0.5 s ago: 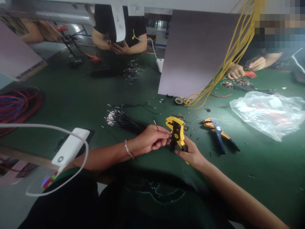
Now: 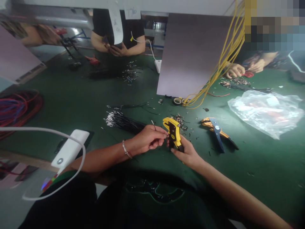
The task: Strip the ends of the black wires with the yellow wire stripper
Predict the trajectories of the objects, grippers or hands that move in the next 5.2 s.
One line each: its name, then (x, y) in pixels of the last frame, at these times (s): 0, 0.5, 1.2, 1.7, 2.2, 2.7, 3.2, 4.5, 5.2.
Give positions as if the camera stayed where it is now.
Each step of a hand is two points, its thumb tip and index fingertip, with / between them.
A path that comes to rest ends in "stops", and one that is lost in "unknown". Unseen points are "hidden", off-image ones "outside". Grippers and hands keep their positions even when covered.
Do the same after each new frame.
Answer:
yellow wire stripper: (174, 135) (172, 135) (171, 133) (169, 133) (170, 130) (186, 129) (166, 145) (178, 143) (170, 141)
single black wire: (156, 130) (155, 128) (154, 126) (153, 125) (154, 122) (149, 121) (144, 119) (141, 122) (132, 123)
left hand: (166, 137)/(168, 136) (163, 137)/(167, 135) (162, 135)/(166, 134) (161, 134)/(165, 133) (161, 129)/(163, 128) (156, 127)/(157, 127) (153, 123)/(153, 124) (146, 124)/(148, 124) (138, 127)/(140, 126)
right hand: (171, 149)/(170, 142) (170, 146)/(169, 142) (169, 144)/(168, 140) (167, 142)/(167, 138) (167, 138)/(168, 137) (179, 139)/(179, 134) (171, 155)/(169, 142) (183, 149)/(181, 138) (175, 148)/(173, 138)

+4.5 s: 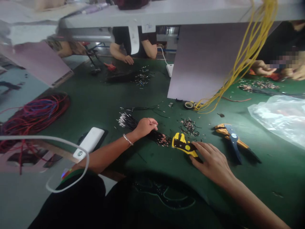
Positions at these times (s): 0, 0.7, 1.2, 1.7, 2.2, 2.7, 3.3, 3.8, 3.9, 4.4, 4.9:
yellow wire stripper: (187, 148) (180, 145) (172, 148) (178, 150) (178, 150) (178, 150) (178, 150) (178, 150) (178, 150) (174, 149) (193, 143)
single black wire: (151, 123) (143, 124) (147, 125) (164, 135) (168, 132) (170, 138) (176, 142) (165, 133) (165, 130) (163, 126) (165, 127)
left hand: (156, 126)/(158, 126) (148, 128)/(150, 128) (155, 129)/(156, 129) (177, 143)/(174, 144) (172, 135)/(171, 134) (173, 139)/(171, 140) (174, 145)/(170, 152) (168, 134)/(168, 138) (169, 132)/(168, 134) (167, 128)/(168, 130) (167, 129)/(169, 131)
right hand: (193, 154)/(191, 142) (184, 153)/(183, 142) (179, 155)/(176, 144) (178, 143)/(176, 145) (190, 135)/(189, 141) (191, 135)/(190, 136) (181, 142)/(180, 141) (191, 141)/(188, 139) (187, 150)/(183, 145) (184, 161)/(181, 146) (203, 163)/(190, 148)

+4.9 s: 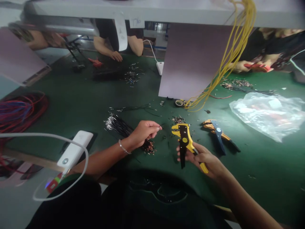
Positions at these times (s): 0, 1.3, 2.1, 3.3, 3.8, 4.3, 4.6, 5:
yellow wire stripper: (185, 141) (186, 145) (182, 147) (183, 145) (178, 145) stops
single black wire: (158, 127) (162, 134) (163, 136) (158, 124) (157, 125) (161, 138) hidden hidden
left hand: (159, 129)/(161, 130) (161, 137)/(165, 138) (160, 139)/(167, 139) (158, 129)/(162, 125) (161, 126)/(165, 126) (171, 151)/(177, 136) (181, 158)/(179, 144) (181, 155)/(178, 145)
right hand: (194, 159)/(182, 146) (186, 163)/(178, 149) (181, 165)/(175, 153) (179, 155)/(180, 156) (176, 153)/(175, 150) (176, 153)/(175, 147) stops

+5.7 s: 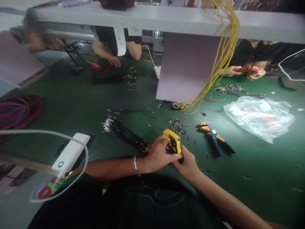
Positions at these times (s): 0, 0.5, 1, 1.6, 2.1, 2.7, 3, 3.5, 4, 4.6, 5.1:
single black wire: hidden (155, 126) (158, 122) (160, 120) (158, 120) (160, 120) (159, 121) (159, 120) (156, 121) (159, 125) (156, 122)
left hand: (179, 156)/(175, 148) (158, 124)/(162, 122) (161, 122)/(164, 122) (163, 120)/(165, 122) (162, 119)/(165, 120) (162, 120)/(165, 121) (162, 120)/(164, 123) (161, 120)/(162, 122) stops
right hand: (175, 155)/(173, 151) (173, 155)/(172, 151) (172, 156)/(172, 153) (172, 155)/(171, 151) (173, 152)/(172, 153) (173, 152)/(172, 153) (172, 152)/(172, 155) (171, 151)/(171, 154) (168, 152)/(169, 154) stops

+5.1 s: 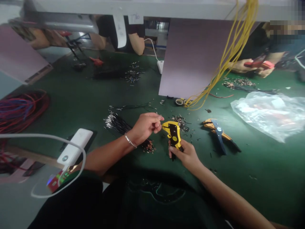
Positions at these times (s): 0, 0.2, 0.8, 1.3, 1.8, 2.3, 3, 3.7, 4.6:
yellow wire stripper: (175, 138) (175, 139) (187, 140) (185, 153) (164, 151) (126, 136) (126, 150) (179, 140) (186, 143)
single black wire: (159, 118) (162, 121) (149, 112) (123, 116) (109, 126) (95, 130) (93, 125) (152, 125) (162, 127)
left hand: (164, 117)/(164, 120) (166, 119)/(166, 122) (152, 113)/(152, 114) (125, 116)/(126, 117) (113, 127)/(114, 129) (98, 130)/(100, 132) (95, 125)/(98, 125) (156, 126)/(157, 128) (165, 127)/(166, 129)
right hand: (171, 148)/(171, 148) (171, 147)/(171, 147) (178, 149)/(178, 142) (174, 157)/(173, 151) (164, 156)/(160, 149) (135, 139)/(135, 135) (136, 148)/(130, 143) (167, 147)/(165, 141) (170, 148)/(172, 144)

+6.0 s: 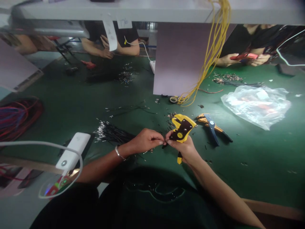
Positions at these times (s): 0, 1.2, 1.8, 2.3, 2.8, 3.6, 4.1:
yellow wire stripper: (180, 135) (174, 157) stops
single black wire: (163, 141) (153, 130) (155, 132) (159, 133) (161, 136) (163, 138) (158, 130)
left hand: (163, 142)/(166, 145) (154, 131)/(155, 132) (156, 133)/(157, 136) (158, 136)/(158, 139) (159, 138)/(158, 142) (161, 139)/(161, 142) (156, 133)/(158, 129)
right hand: (167, 141)/(168, 138) (177, 160)/(177, 154) (174, 155)/(173, 152) (163, 137)/(156, 136) (164, 138)/(160, 140) (167, 139)/(166, 143) (164, 134)/(163, 134)

